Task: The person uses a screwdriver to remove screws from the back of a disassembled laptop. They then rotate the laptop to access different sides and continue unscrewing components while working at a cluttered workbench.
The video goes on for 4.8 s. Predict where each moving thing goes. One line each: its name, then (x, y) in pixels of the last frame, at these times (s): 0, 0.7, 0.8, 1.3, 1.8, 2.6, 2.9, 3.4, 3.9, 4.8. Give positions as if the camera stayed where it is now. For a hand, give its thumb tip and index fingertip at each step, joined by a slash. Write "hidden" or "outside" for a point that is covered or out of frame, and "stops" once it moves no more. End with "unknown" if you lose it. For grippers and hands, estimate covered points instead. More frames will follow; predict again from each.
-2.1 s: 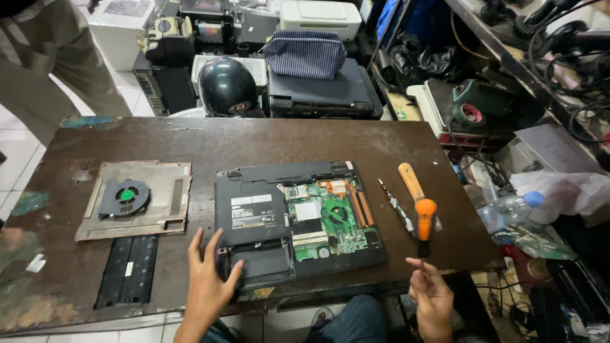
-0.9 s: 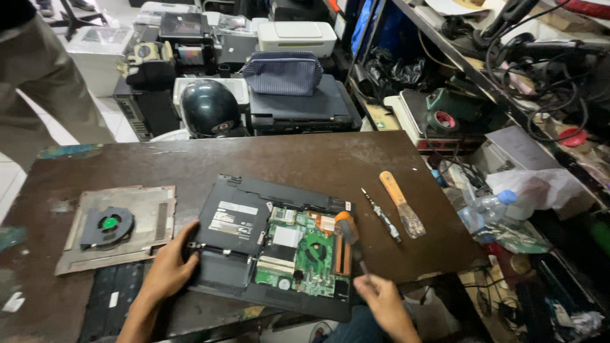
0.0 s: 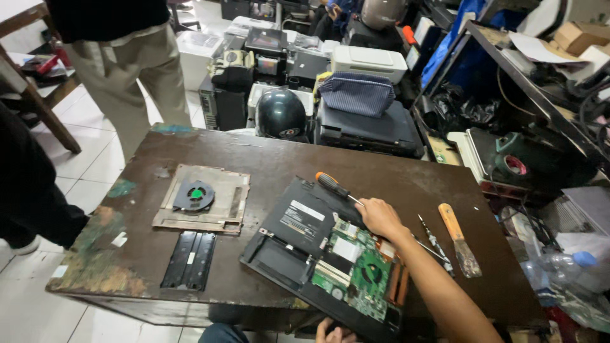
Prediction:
black laptop with exposed motherboard: (329, 257) (346, 269) (345, 266) (331, 253) (333, 240) (332, 243) (338, 235) (339, 230) (343, 239) (351, 241)
orange and black screwdriver: (345, 193) (402, 233) (410, 243) (400, 264) (409, 241) (401, 199) (413, 208) (404, 227) (412, 241) (383, 200)
left hand: (336, 325)/(327, 317) (304, 300)/(288, 275) (296, 279)/(284, 257) (306, 216)/(286, 216) (320, 213)/(295, 203) (306, 277)/(271, 257) (301, 251)/(276, 233) (282, 230)/(269, 207) (280, 231)/(272, 212) (273, 255)/(291, 257)
right hand: (357, 205)/(361, 211) (397, 257)/(407, 268) (398, 266)/(405, 276) (372, 294)/(379, 295) (397, 271)/(391, 272) (410, 219)/(407, 215) (421, 229)/(419, 231) (415, 252)/(413, 248) (420, 268)/(419, 262) (356, 226)/(345, 245)

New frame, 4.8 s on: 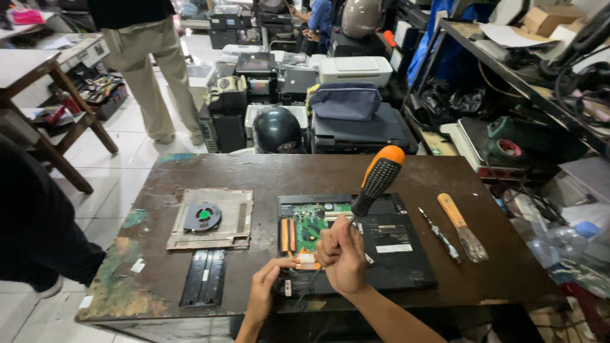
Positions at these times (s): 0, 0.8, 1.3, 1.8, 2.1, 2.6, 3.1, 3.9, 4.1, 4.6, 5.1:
orange and black screwdriver: (366, 198) (307, 200) (279, 204) (285, 173) (285, 195) (290, 189) (286, 186) (302, 182) (284, 186) (293, 200) (298, 203)
left hand: (276, 266)/(294, 266) (271, 266)/(280, 256) (267, 186)/(293, 145) (296, 185)/(291, 159) (279, 195)/(290, 166) (303, 189)/(299, 184) (298, 192)/(300, 192) (314, 198)/(314, 180) (306, 197)/(283, 186) (309, 204)/(300, 187) (293, 209)/(302, 203)
right hand: (345, 226)/(337, 245) (297, 227)/(300, 243) (279, 233)/(291, 246) (267, 180)/(268, 152) (278, 173)/(271, 164) (275, 163)/(293, 143) (267, 161)/(277, 161) (297, 179)/(295, 151) (278, 169)/(295, 156) (269, 185)/(302, 173) (295, 206)/(271, 191)

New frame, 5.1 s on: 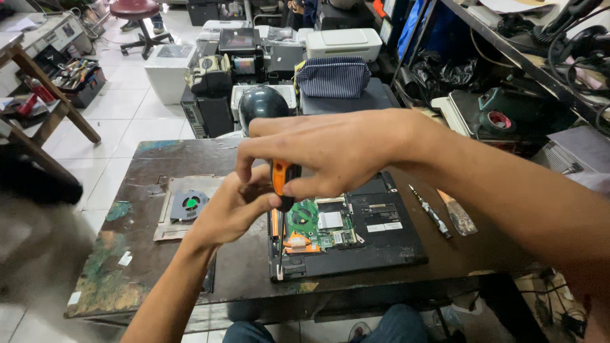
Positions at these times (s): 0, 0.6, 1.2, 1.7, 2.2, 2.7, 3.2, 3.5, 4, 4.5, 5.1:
orange and black screwdriver: (283, 191) (273, 186) (277, 179) (280, 167) (279, 169) (263, 170) (266, 170) (268, 168) (276, 167) (280, 176) (280, 184)
left hand: (279, 196)/(289, 189) (289, 193)/(280, 161) (280, 188)/(287, 156) (289, 178)/(297, 157) (283, 175)/(298, 156) (294, 173)/(294, 172) (299, 169)/(287, 191) (290, 170)/(289, 158) (296, 175)/(293, 173) (301, 187)/(297, 154) (280, 181)/(297, 166)
right hand: (278, 195)/(252, 180) (266, 170)/(269, 155) (271, 161)/(266, 165) (278, 154)/(272, 144) (277, 167)/(241, 125) (250, 170)/(225, 106) (236, 152)/(261, 118) (278, 160)/(211, 116) (245, 152)/(230, 93) (258, 150)/(229, 113) (279, 173)/(226, 113)

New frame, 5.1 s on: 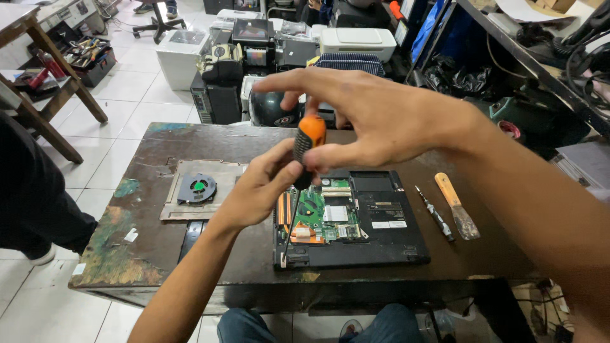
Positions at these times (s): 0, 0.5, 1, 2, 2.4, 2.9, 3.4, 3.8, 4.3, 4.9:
orange and black screwdriver: (305, 168) (306, 162) (310, 165) (308, 162) (302, 166) (294, 165) (299, 170) (297, 167) (276, 161) (293, 165)
left hand: (304, 165)/(320, 153) (328, 176)/(313, 152) (305, 156)/(319, 145) (305, 176)/(304, 173) (294, 168)/(316, 151) (295, 173)/(315, 147) (301, 176)/(303, 157) (304, 179)/(316, 155) (309, 168)/(306, 155) (323, 171)/(308, 181)
right hand: (309, 155)/(261, 91) (285, 159)/(273, 109) (303, 156)/(297, 125) (302, 164)/(252, 117) (307, 150)/(277, 126) (299, 165)/(264, 123) (299, 172)/(265, 142) (311, 165)/(259, 128) (294, 184)/(241, 85) (268, 146)/(265, 89)

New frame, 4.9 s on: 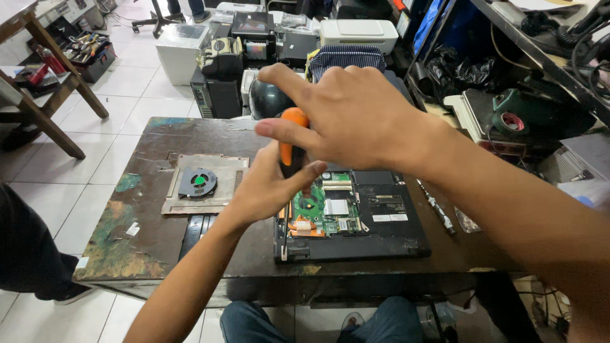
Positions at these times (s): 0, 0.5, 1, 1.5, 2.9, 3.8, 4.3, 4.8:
orange and black screwdriver: (291, 158) (291, 159) (307, 161) (304, 165) (481, 156) (608, 195) (585, 194) (567, 177)
left hand: (322, 164)/(307, 175) (321, 162)/(299, 164) (318, 179)/(305, 156) (304, 172)/(312, 160) (428, 215)/(443, 206) (396, 268)/(400, 229) stops
right hand: (265, 139)/(262, 81) (269, 135)/(297, 119) (277, 154)/(293, 126) (310, 157)/(268, 143) (544, 129)/(546, 86) outside outside outside

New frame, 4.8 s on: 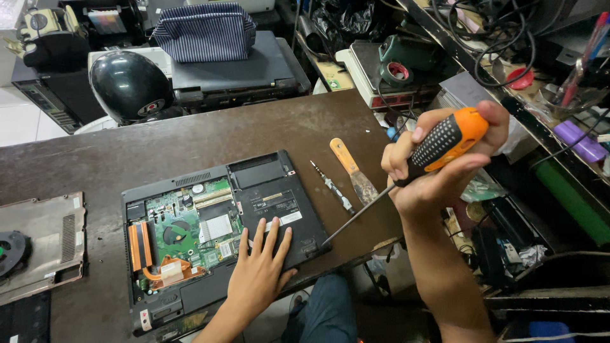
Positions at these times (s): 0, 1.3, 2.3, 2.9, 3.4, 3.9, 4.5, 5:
orange and black screwdriver: (417, 165) (373, 174) (368, 177) (370, 165) (374, 160) (386, 158) stops
left hand: (296, 270)/(290, 230) (296, 258)/(293, 231) (353, 171)/(362, 146) (385, 186)/(369, 160) (389, 172)/(377, 142) (401, 181)/(374, 157) (397, 180)/(395, 148) (414, 182)/(393, 145)
right hand: (490, 161)/(478, 106) (405, 184)/(409, 125) (384, 166)/(389, 117) (400, 156)/(355, 117) (384, 129)/(388, 91) (385, 137)/(390, 103) (426, 142)/(396, 111) (419, 134)/(416, 101)

